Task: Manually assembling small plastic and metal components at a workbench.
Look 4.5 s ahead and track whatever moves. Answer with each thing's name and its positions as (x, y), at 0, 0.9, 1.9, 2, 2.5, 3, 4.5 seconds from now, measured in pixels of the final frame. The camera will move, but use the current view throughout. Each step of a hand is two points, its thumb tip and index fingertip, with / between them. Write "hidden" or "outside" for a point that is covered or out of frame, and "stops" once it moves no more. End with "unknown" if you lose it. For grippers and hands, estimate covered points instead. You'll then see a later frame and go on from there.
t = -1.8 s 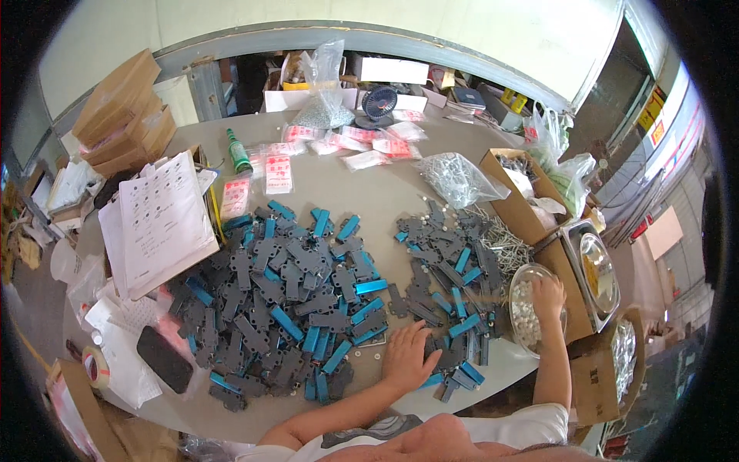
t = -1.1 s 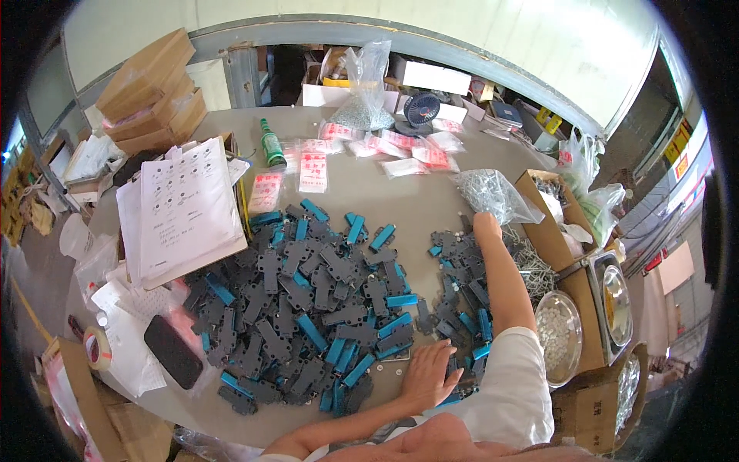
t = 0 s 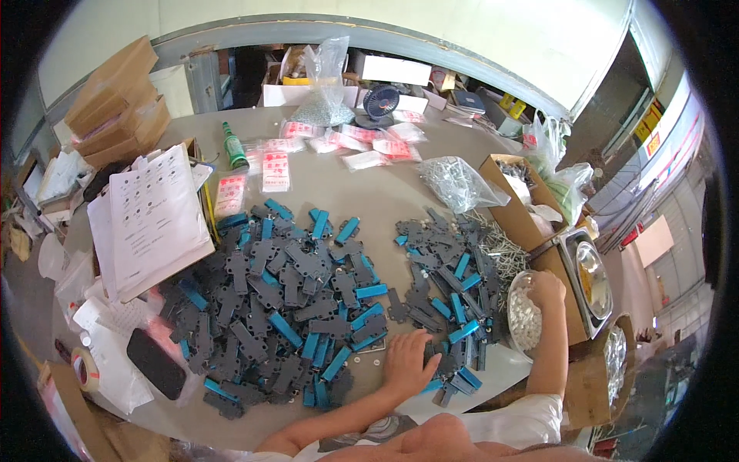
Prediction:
right hand: (527, 283)/(528, 280) (467, 231)/(458, 222) (477, 230)/(476, 219) (497, 238)/(497, 228) (476, 245)/(474, 237) (450, 227)/(451, 222) (436, 232)/(428, 223)

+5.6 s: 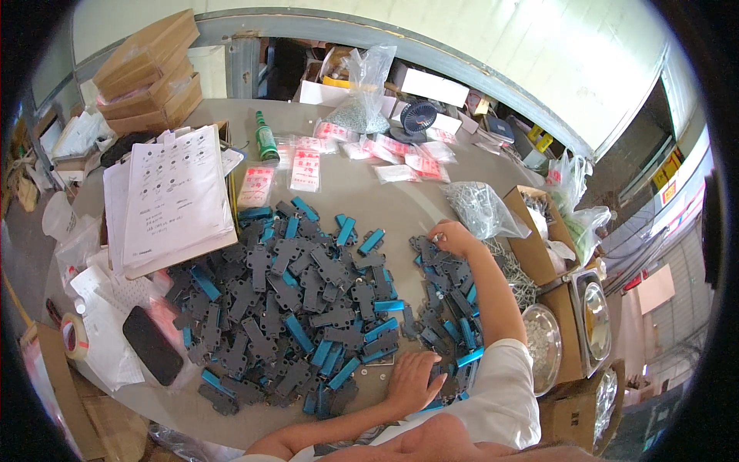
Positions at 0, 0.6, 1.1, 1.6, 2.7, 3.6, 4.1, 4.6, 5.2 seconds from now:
blue and gray latch housing: hidden hidden hidden hidden (422, 233) (472, 404) (456, 409) stops
left hand: (444, 375)/(436, 356) (444, 376)/(437, 359) (443, 376)/(437, 358) (445, 376)/(438, 357) (444, 376)/(438, 354) (421, 375)/(424, 359) (400, 327)/(409, 307) (383, 332)/(387, 319) (396, 336)/(391, 314)
right hand: (441, 246)/(431, 236) (457, 240)/(457, 231) (538, 328)/(542, 318) (418, 252)/(412, 228) (429, 247)/(428, 230) (471, 403)/(477, 391) (455, 410)/(461, 402) stops

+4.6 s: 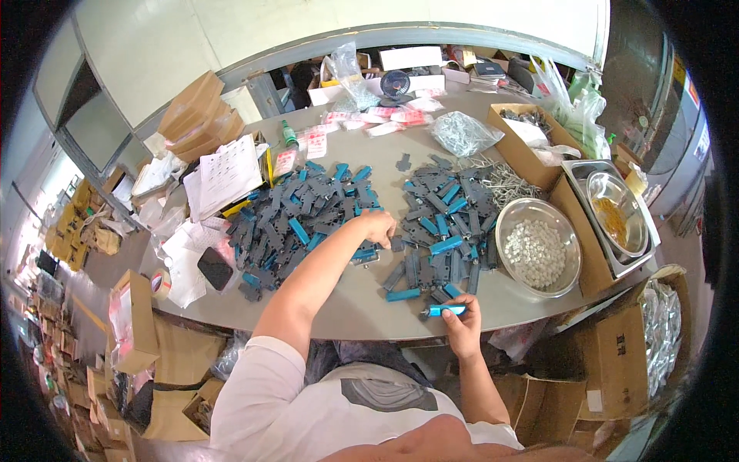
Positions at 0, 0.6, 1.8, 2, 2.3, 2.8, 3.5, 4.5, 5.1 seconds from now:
blue and gray latch housing: (446, 310) (447, 307) (399, 290) (391, 293) (384, 288) (288, 206) hidden hidden hidden
gray plastic cover plate: (396, 243) (405, 247) (386, 287) hidden hidden hidden hidden hidden hidden
gray plastic cover plate: (403, 163) (403, 163) (403, 163) (403, 163) (403, 163) (403, 163) (403, 163) hidden (367, 307)
blue and gray latch housing: (394, 275) (394, 275) (394, 275) (394, 275) (394, 275) (394, 275) (402, 272) (335, 305) (357, 315)
left hand: (385, 246)/(390, 236) (400, 251)/(395, 235) (390, 294)/(396, 283) (386, 288)/(391, 281) (375, 280)/(385, 276) (292, 210)/(287, 197) (403, 290)/(404, 271) (344, 301)/(348, 291) (354, 296)/(374, 297)
right hand: (446, 310)/(455, 302) (444, 307)/(453, 304) (398, 304)/(410, 298) (393, 306)/(400, 308) (386, 306)/(398, 310) (402, 192)/(407, 190) (405, 179)/(403, 170) (397, 186)/(397, 180) (377, 333)/(371, 328)

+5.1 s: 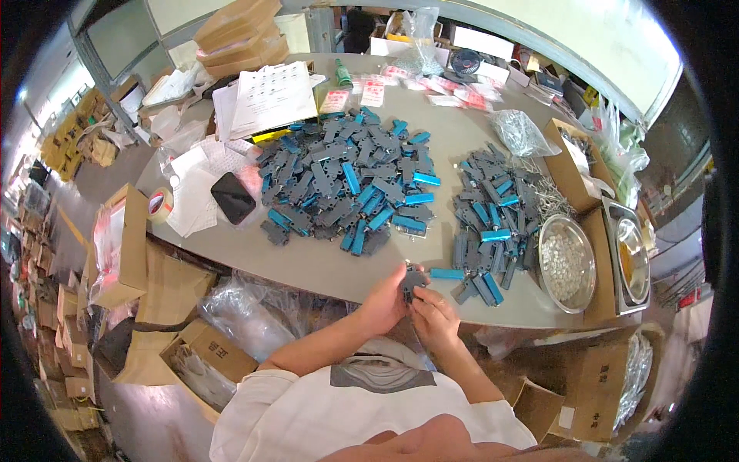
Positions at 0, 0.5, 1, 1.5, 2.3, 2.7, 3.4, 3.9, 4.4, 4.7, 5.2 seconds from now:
blue and gray latch housing: (447, 274) (447, 274) (447, 274) (447, 274) (434, 265) (435, 285) (426, 287) (421, 285) (346, 151) stops
gray plastic cover plate: (464, 292) (464, 292) (464, 292) (464, 292) (457, 294) (438, 283) (425, 285) hidden hidden hidden hidden
left hand: (401, 264)/(420, 269) (413, 286)/(422, 278) (403, 260)/(411, 263) (424, 245)/(426, 221) (427, 281)/(437, 263) (433, 301)/(437, 271) (428, 283)/(428, 272) (417, 273)/(420, 266) (430, 226)/(434, 197) (449, 264)/(467, 258) (439, 229)/(435, 217)
right hand: (414, 308)/(414, 302) (413, 315)/(418, 308) (423, 304)/(427, 306) (481, 296)/(487, 281) (462, 304)/(468, 290) (443, 299)/(453, 291) (432, 302)/(438, 299) (425, 306)/(429, 306) (483, 304)/(493, 294) (470, 301)/(483, 289) (481, 286)/(486, 282)

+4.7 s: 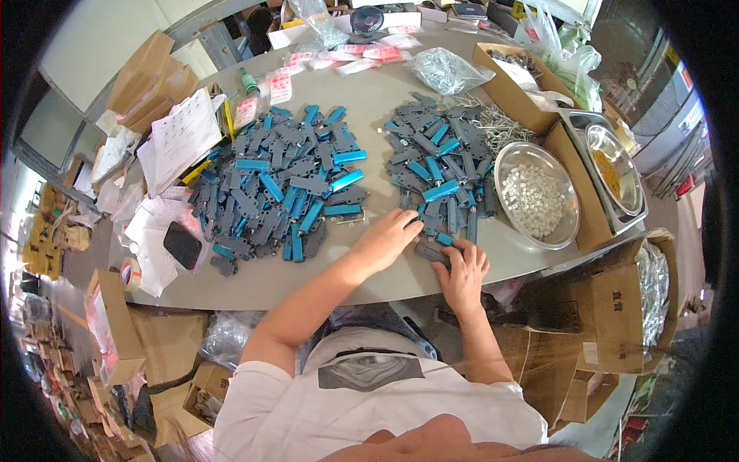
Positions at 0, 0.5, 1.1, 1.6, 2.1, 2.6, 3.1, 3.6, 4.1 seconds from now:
blue and gray latch housing: (383, 237) (383, 237) (383, 237) (383, 237) (383, 237) (383, 237) (377, 242) (371, 247) (345, 243)
blue and gray latch housing: (431, 253) (445, 243) (391, 243) (388, 257) (387, 260) (267, 180) (269, 195) stops
gray plastic cover plate: hidden (384, 205) (381, 245) (386, 251) hidden hidden hidden hidden hidden
gray plastic cover plate: hidden hidden hidden hidden hidden hidden hidden (415, 183) (378, 208)
left hand: (402, 236)/(419, 224) (374, 205)/(367, 194) (382, 250)/(382, 235) (383, 255)/(382, 242) (374, 252)/(375, 240) (279, 182)/(269, 167) (375, 272)/(388, 259) (383, 254)/(381, 246) (354, 236)/(354, 220)
right hand: (439, 267)/(449, 251) (440, 251)/(445, 245) (393, 256)/(402, 238) (387, 267)/(391, 249) (396, 275)/(402, 283) (472, 267)/(474, 263) (401, 209)/(399, 200) (421, 184)/(421, 182) (388, 215)/(389, 207)

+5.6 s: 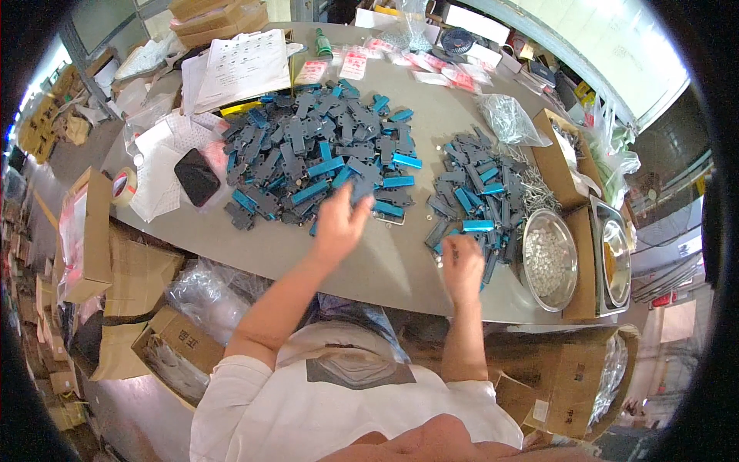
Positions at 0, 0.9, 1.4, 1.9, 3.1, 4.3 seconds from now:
blue and gray latch housing: hidden (432, 225) (420, 250) (408, 256) hidden hidden
left hand: (367, 200)/(360, 187) (419, 235)/(422, 221) (415, 262)/(426, 235) (397, 237)/(412, 243) (415, 222)/(432, 206) (405, 224)/(412, 213)
right hand: (448, 247)/(447, 238) (494, 245)/(496, 245) (428, 262)/(425, 263) (417, 267)/(418, 269) (461, 268)/(469, 241) (455, 268)/(465, 255)

